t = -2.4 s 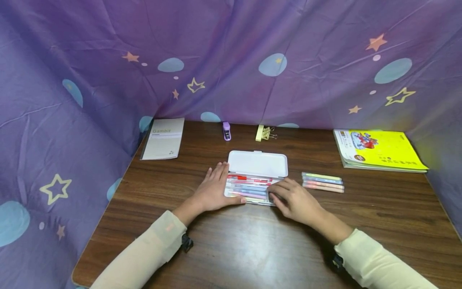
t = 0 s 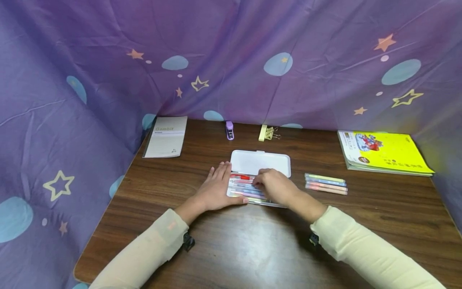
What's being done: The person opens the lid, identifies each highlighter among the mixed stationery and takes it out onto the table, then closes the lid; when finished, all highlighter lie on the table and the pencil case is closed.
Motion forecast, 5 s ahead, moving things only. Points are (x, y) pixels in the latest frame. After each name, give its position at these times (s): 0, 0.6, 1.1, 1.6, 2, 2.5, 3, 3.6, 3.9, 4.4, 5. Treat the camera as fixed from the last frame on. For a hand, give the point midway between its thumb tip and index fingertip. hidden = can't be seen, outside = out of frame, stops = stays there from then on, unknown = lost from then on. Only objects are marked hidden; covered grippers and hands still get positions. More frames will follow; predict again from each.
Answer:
blue highlighter: (250, 189) (251, 188) (253, 187) (268, 185) (291, 185) (318, 189) (325, 193) stops
right hand: (261, 185) (260, 185) (260, 186) (276, 185) (298, 184) (324, 189) (330, 193) (330, 193) (326, 192) (292, 191) (279, 196)

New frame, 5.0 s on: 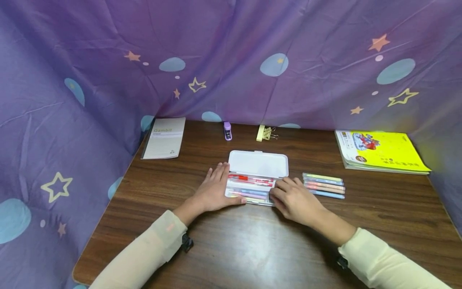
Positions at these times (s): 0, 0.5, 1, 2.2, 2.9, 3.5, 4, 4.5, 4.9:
purple highlighter: (248, 192) (248, 192) (248, 192) (248, 192) (249, 190) (260, 189) (275, 189) (290, 191) (308, 190)
right hand: (277, 196) (270, 196) (267, 195) (259, 194) (259, 192) (271, 189) (289, 190) (303, 191) (320, 191)

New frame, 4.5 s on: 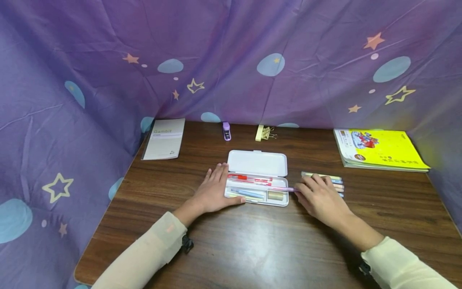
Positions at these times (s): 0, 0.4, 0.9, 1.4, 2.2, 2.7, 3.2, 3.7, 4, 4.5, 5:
purple highlighter: (289, 189) (307, 189) (313, 194) (317, 194) stops
right hand: (302, 190) (318, 190) (324, 193) (328, 194) (314, 188) (278, 190) (268, 185) (266, 184) (266, 183) (267, 182) (271, 182)

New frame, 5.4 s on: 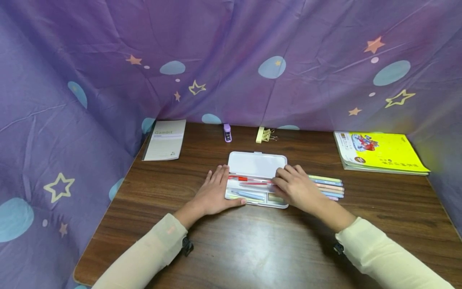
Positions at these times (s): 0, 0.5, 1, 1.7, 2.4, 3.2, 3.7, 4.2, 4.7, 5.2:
light blue highlighter pen: (248, 195) (248, 195) (248, 195) (248, 195) (248, 195) (248, 193) (249, 193) (251, 192) (266, 187) (289, 190)
clear pen with red ink: (261, 182) (276, 182) (278, 186) (261, 187) stops
right hand: (278, 184) (299, 183) (298, 185) (269, 182) (259, 195) (259, 196) (259, 194) (259, 194) (278, 188) (301, 191)

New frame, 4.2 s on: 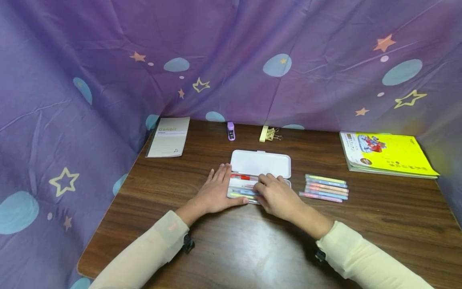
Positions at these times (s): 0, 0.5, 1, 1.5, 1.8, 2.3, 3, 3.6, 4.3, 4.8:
light blue highlighter pen: (253, 192) (269, 187) (292, 190) (314, 197) stops
right hand: (261, 193) (280, 189) (304, 192) (324, 199) (327, 199) (327, 200) (326, 200) (326, 201) (323, 200) (301, 195)

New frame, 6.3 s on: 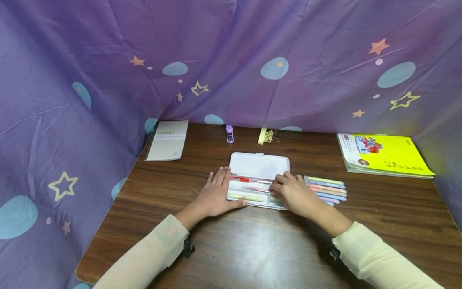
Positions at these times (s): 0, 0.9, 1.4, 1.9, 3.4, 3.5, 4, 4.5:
clear pen with red ink: (264, 190) (264, 190) (265, 190) (268, 189) (278, 187) (283, 185) (310, 187) (327, 196)
right hand: (276, 191) (268, 191) (269, 190) (267, 190) (280, 187) (283, 187) (311, 188) (329, 197)

